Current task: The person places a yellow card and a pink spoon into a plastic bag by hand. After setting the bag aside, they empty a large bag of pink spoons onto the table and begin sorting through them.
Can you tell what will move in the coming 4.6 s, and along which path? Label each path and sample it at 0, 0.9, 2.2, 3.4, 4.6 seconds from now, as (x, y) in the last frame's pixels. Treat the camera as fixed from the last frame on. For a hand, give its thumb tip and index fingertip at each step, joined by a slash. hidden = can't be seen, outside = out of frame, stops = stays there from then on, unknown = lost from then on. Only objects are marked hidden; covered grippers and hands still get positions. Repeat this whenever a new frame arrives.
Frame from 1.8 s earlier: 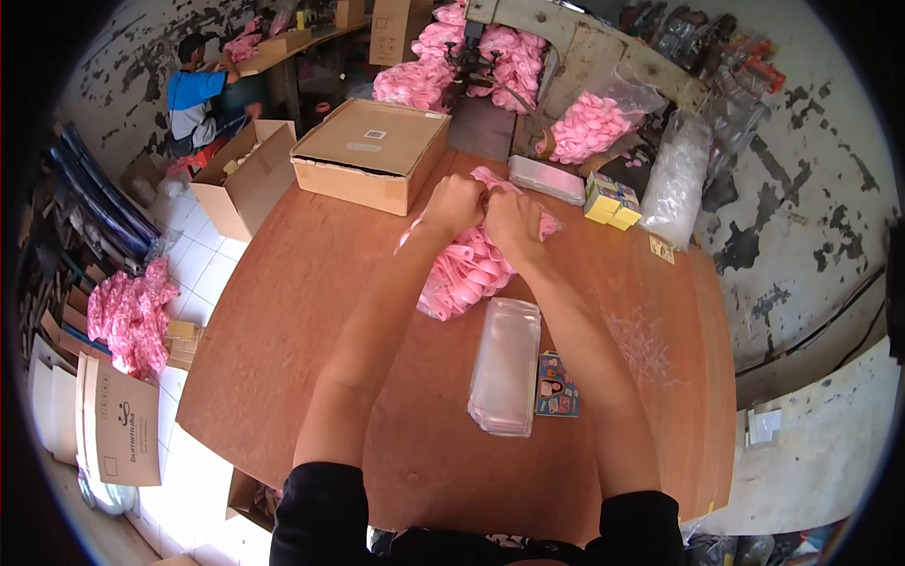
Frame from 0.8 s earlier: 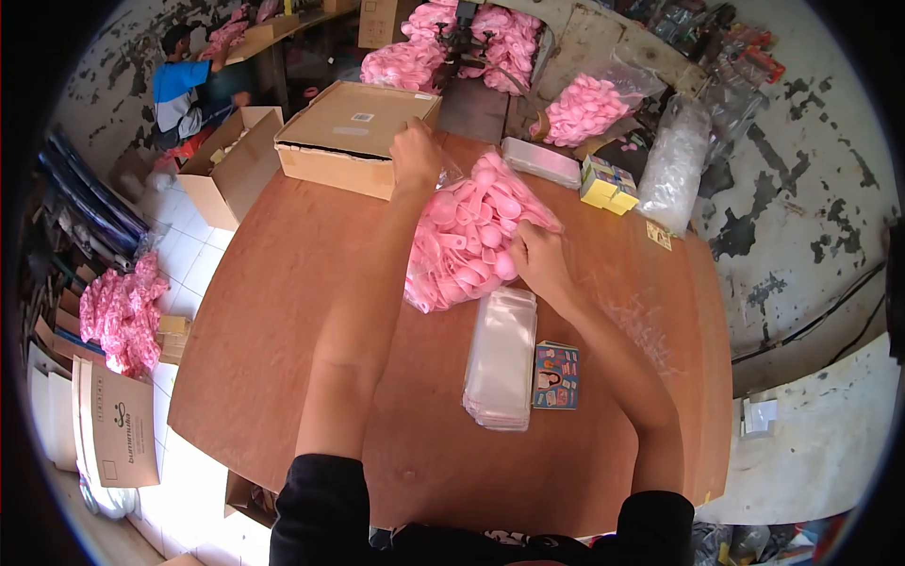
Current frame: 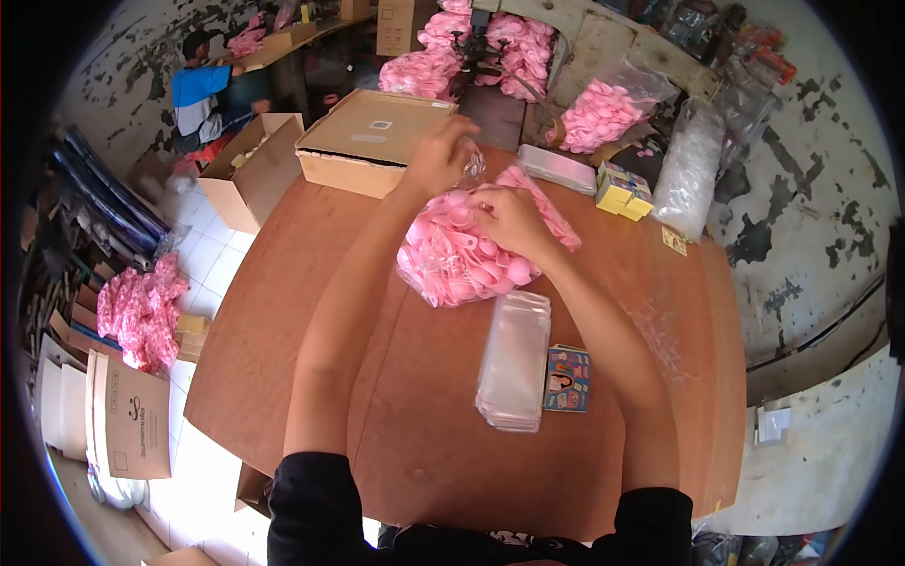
clear bag of pink spoons: (478, 243) (485, 240) (506, 215) (497, 222) (471, 234)
bunch of pink spoons: hidden hidden hidden (454, 199) (405, 249)
left hand: (474, 139)/(471, 134) (441, 148)/(432, 147) (450, 240)/(456, 226) (413, 239)/(412, 226) (324, 216)/(367, 188)
right hand: (476, 210)/(473, 197) (523, 302)/(524, 300) (467, 235)/(478, 197) (466, 220)/(467, 209) (388, 244)/(384, 236)

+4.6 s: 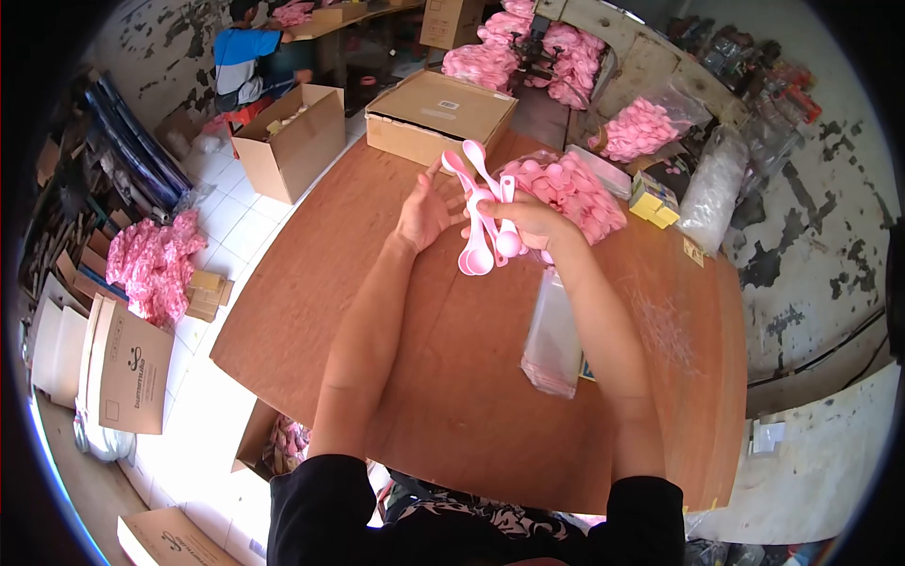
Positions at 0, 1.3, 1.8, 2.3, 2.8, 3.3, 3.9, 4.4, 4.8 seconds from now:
bunch of pink spoons: (482, 212) (460, 234) (462, 234) (463, 234) (462, 237) (460, 237) stops
left hand: (418, 168)/(447, 155) (447, 180)/(428, 167) (438, 178)/(411, 169) (439, 180)/(412, 170) (435, 181)/(414, 171) (448, 194)/(439, 173) (487, 229)/(496, 221) (477, 232)/(482, 224) (479, 227)/(483, 224)
right hand: (477, 202)/(466, 197) (528, 186)/(520, 164) (527, 198)/(498, 174) (531, 199)/(518, 169) (518, 220)/(520, 209) (515, 218)/(520, 215) (515, 221)/(515, 213) (510, 227)/(515, 208) (520, 226)/(524, 212)

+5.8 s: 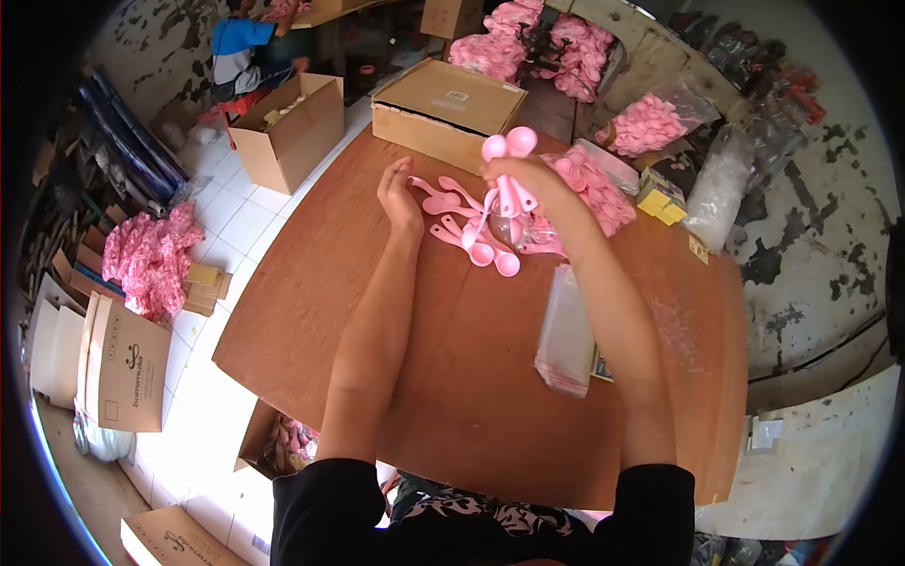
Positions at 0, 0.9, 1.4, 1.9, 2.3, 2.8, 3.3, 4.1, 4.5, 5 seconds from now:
bunch of pink spoons: (506, 175) (455, 214) (455, 214) (455, 214) (455, 214) (455, 214) hidden hidden hidden hidden
bunch of pink spoons: hidden hidden hidden (541, 185) (541, 186) (530, 195) (491, 207) (456, 212) (461, 220) (461, 220)
left hand: (404, 164)/(411, 155) (424, 169)/(428, 160) (425, 168)/(427, 160) (424, 168)/(427, 161) (425, 167)/(428, 161) (425, 166)/(428, 160) (424, 167)/(429, 162) (404, 164)/(412, 156) stops
right hand: (489, 167)/(489, 165) (543, 189)/(563, 175) (541, 215)/(556, 168) (549, 214)/(551, 177) (556, 210)/(557, 180) (550, 220)/(540, 201) (508, 245)/(506, 233) (487, 238)/(470, 223) (523, 226)/(494, 211) (541, 224)/(515, 195)

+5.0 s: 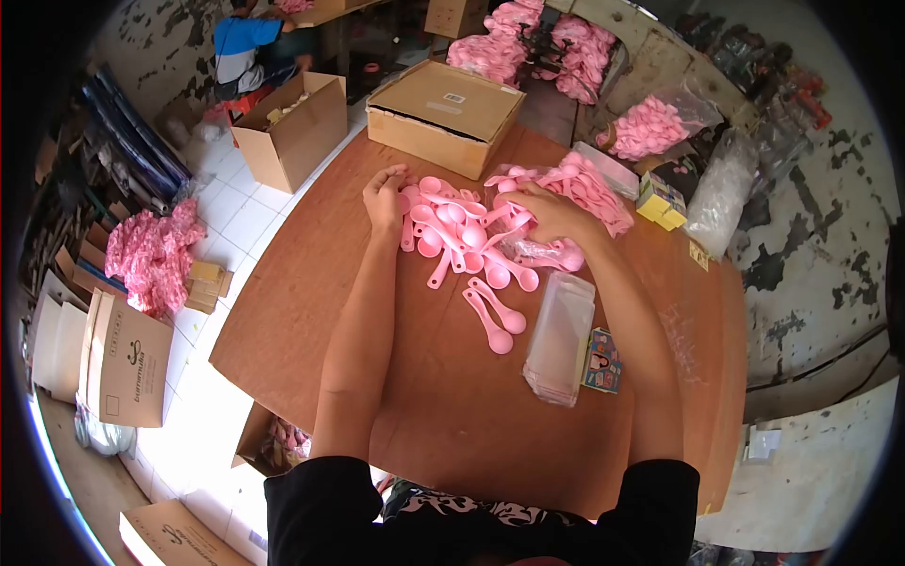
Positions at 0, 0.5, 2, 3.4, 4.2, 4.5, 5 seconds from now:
bunch of pink spoons: hidden (542, 199) (476, 196) (452, 218) (452, 218) (452, 218) hidden
bunch of pink spoons: hidden hidden hidden hidden (562, 196) (549, 198) (467, 202)
right hand: (534, 231)/(507, 201) (554, 202)/(548, 182) (446, 169)/(468, 173) (522, 217)/(540, 201) (554, 196)/(561, 181) (551, 194)/(543, 191) (458, 198)/(472, 205)

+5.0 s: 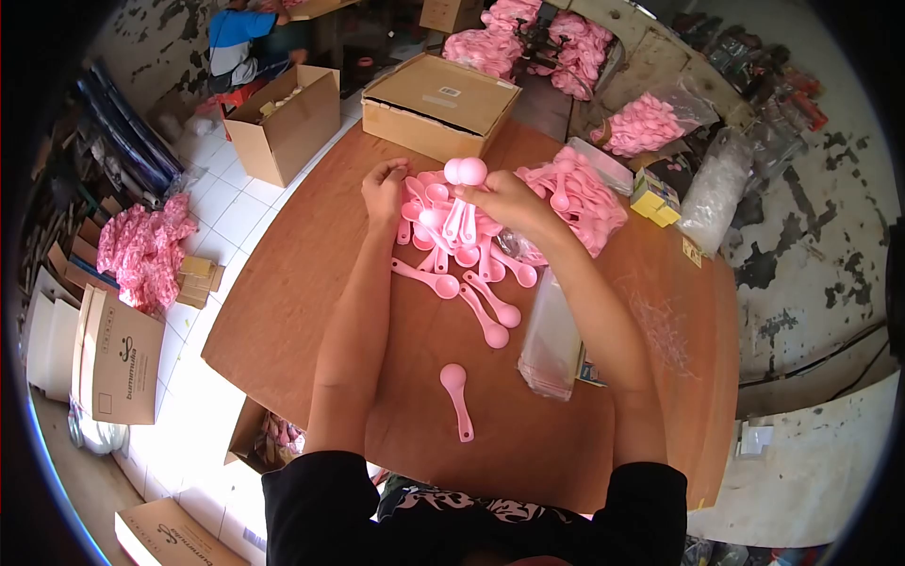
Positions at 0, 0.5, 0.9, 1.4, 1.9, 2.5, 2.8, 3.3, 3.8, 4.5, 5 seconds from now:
bunch of pink spoons: (462, 195) (440, 208) (440, 208) (440, 208) (440, 208) (440, 208) (440, 208) hidden hidden hidden hidden
bunch of pink spoons: hidden hidden hidden hidden (529, 196) (575, 175) (552, 187) (456, 234) stops
right hand: (455, 190)/(468, 198) (530, 185)/(531, 180) (529, 218)/(514, 187) (525, 221)/(517, 182) (528, 213)/(532, 193) (575, 165)/(574, 164) (555, 173)/(550, 175) (527, 169)/(529, 171) (531, 198)/(506, 168) (524, 184)/(522, 159) (533, 197)/(517, 181)

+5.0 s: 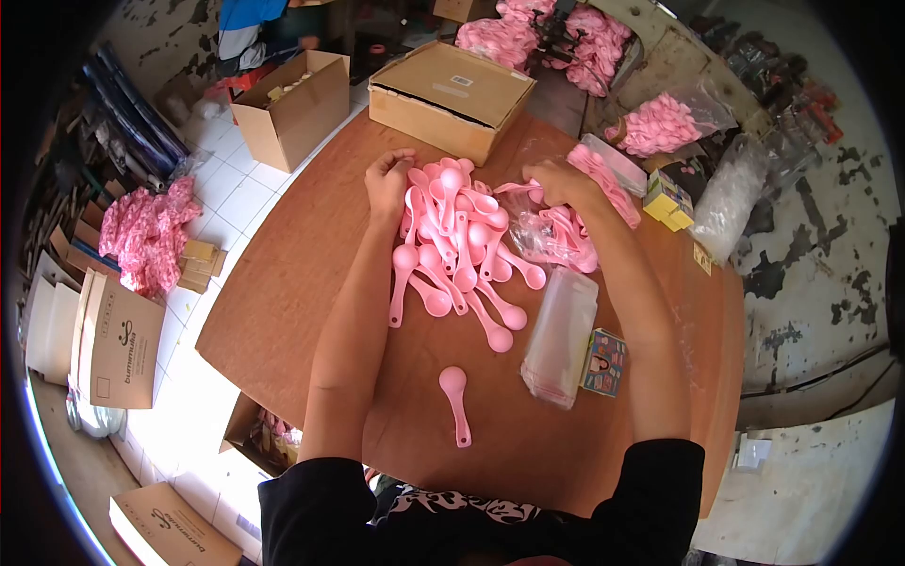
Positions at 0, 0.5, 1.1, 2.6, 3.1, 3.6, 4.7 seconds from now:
bunch of pink spoons: hidden (542, 189) (577, 165) (459, 205) stops
right hand: (544, 195)/(529, 177) (550, 200)/(540, 186) (562, 174)/(560, 160) (557, 236)/(539, 188) (576, 243)/(541, 209) (578, 233)/(552, 210) (594, 237)/(578, 217)

